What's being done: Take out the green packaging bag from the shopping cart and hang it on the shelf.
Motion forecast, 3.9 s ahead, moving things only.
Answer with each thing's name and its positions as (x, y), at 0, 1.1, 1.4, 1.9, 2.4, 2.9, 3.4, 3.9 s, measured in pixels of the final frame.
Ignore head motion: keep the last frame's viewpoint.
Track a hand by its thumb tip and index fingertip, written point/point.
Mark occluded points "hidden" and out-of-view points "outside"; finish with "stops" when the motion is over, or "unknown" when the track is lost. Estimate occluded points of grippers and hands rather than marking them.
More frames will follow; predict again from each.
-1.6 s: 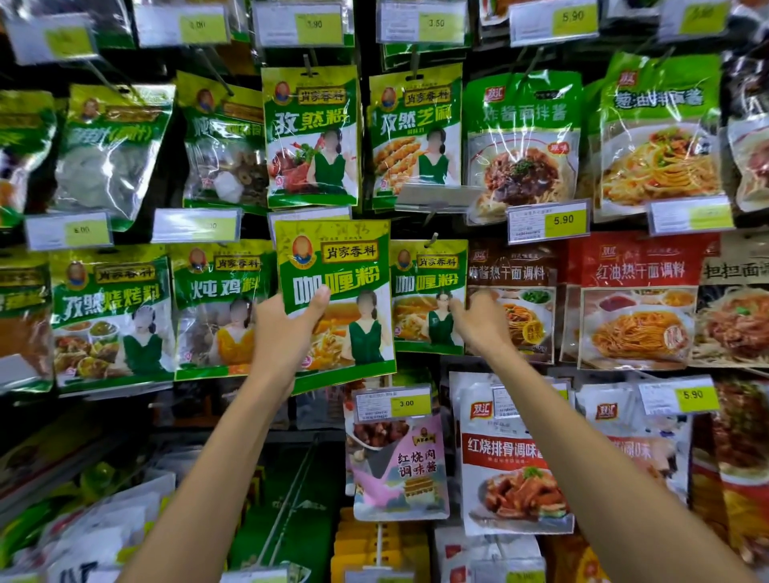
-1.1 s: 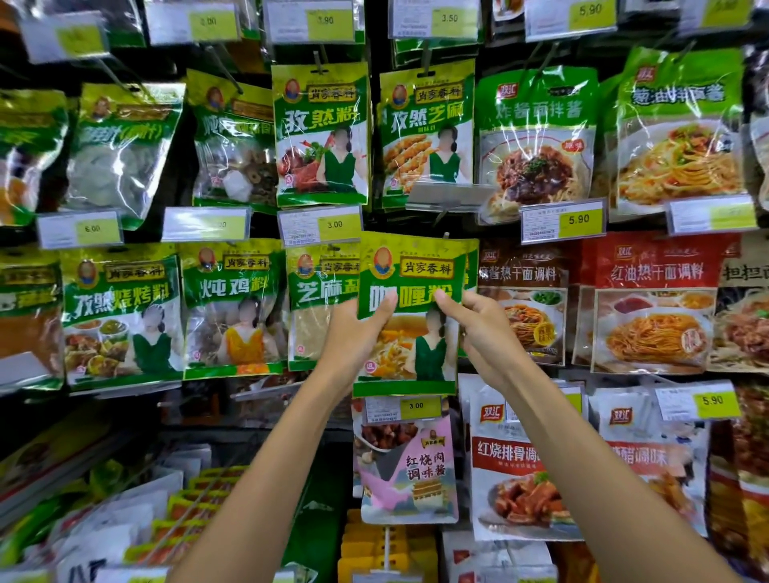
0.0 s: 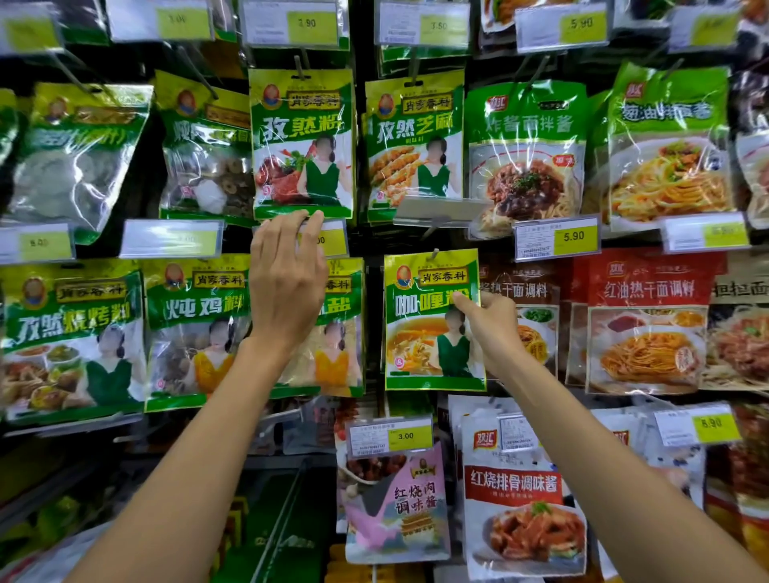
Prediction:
green curry powder packet: (434, 320) (469, 339) hidden hidden hidden hidden hidden hidden
left hand: (311, 242)/(311, 213) outside outside outside outside outside outside outside
right hand: (455, 292)/(451, 303) outside unknown

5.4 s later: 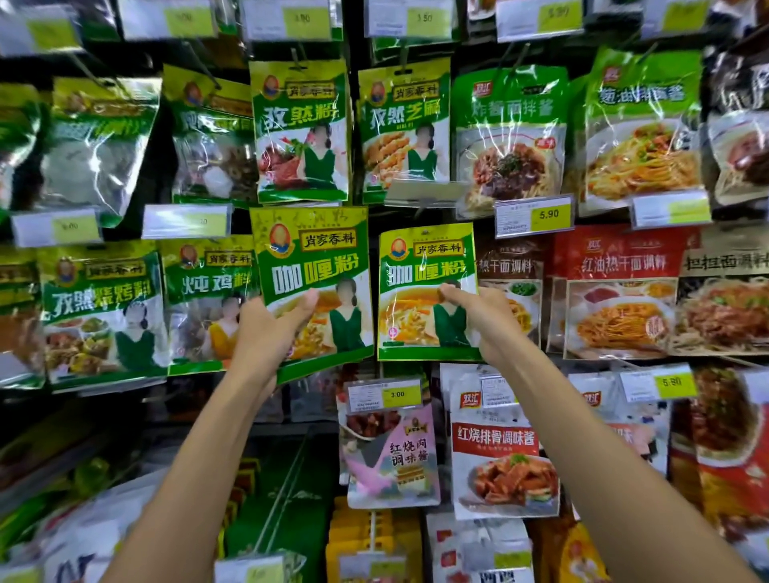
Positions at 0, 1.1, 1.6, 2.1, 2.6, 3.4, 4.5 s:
green curry powder packet: (315, 292) (418, 307) (435, 292) (427, 292) (421, 290) hidden hidden
left hand: (316, 286)/(307, 291) (370, 276)/(362, 278) (327, 223)/(317, 199) (326, 219)/(315, 199) (321, 226)/(318, 198) outside outside
right hand: (438, 284)/(440, 298) (437, 289)/(443, 314) (454, 277)/(462, 304) (441, 275)/(441, 293) (437, 283)/(452, 300) outside outside

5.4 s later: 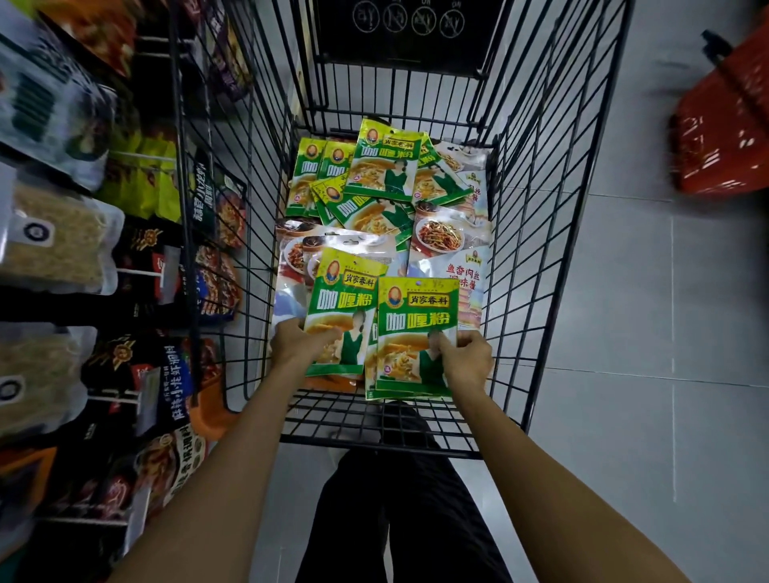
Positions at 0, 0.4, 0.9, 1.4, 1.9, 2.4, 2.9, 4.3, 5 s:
green curry powder packet: (416, 335) (411, 345) (397, 280) hidden hidden hidden hidden hidden hidden
green curry powder packet: (342, 313) (344, 313) (260, 264) hidden hidden hidden hidden hidden hidden
left hand: (340, 330)/(327, 326) (344, 332)/(329, 331) (278, 280)/(266, 277) unknown
right hand: (436, 331)/(448, 338) (414, 350)/(424, 352) (397, 285)/(403, 291) unknown

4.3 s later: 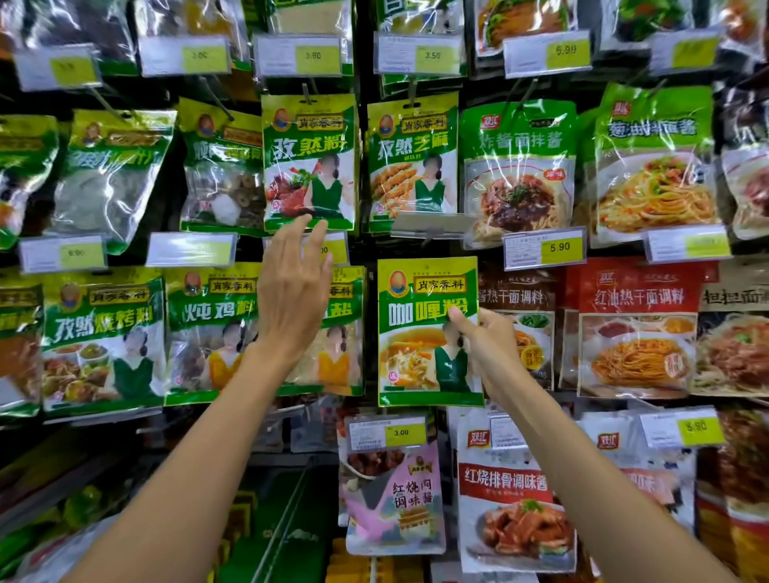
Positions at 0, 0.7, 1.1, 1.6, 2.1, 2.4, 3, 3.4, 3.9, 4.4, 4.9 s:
left hand: (325, 253)/(313, 224) (328, 254)/(315, 228) (328, 253)/(316, 229) (328, 257)/(321, 230) (627, 515)/(631, 525) outside outside outside outside outside outside
right hand: (451, 305)/(452, 339) (450, 300)/(450, 315) (449, 302)/(453, 327) (464, 313)/(470, 320) (750, 551)/(724, 565) outside unknown

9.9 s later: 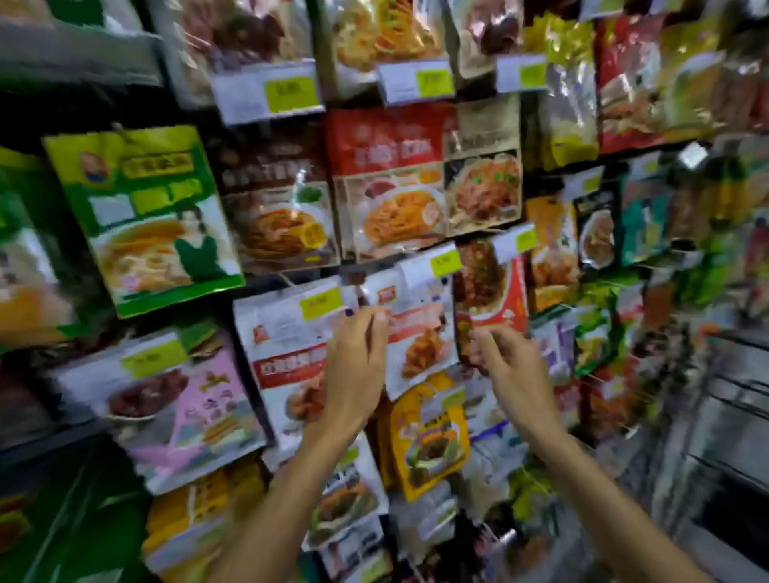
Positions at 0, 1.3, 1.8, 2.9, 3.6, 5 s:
green curry powder packet: hidden outside outside outside outside (148, 233)
green curry powder packet: hidden outside outside outside (694, 505) outside
left hand: (382, 314)/(390, 322) outside outside outside (701, 501)/(675, 487) outside
right hand: (478, 329)/(466, 347) outside outside outside outside (174, 224)/(172, 242)

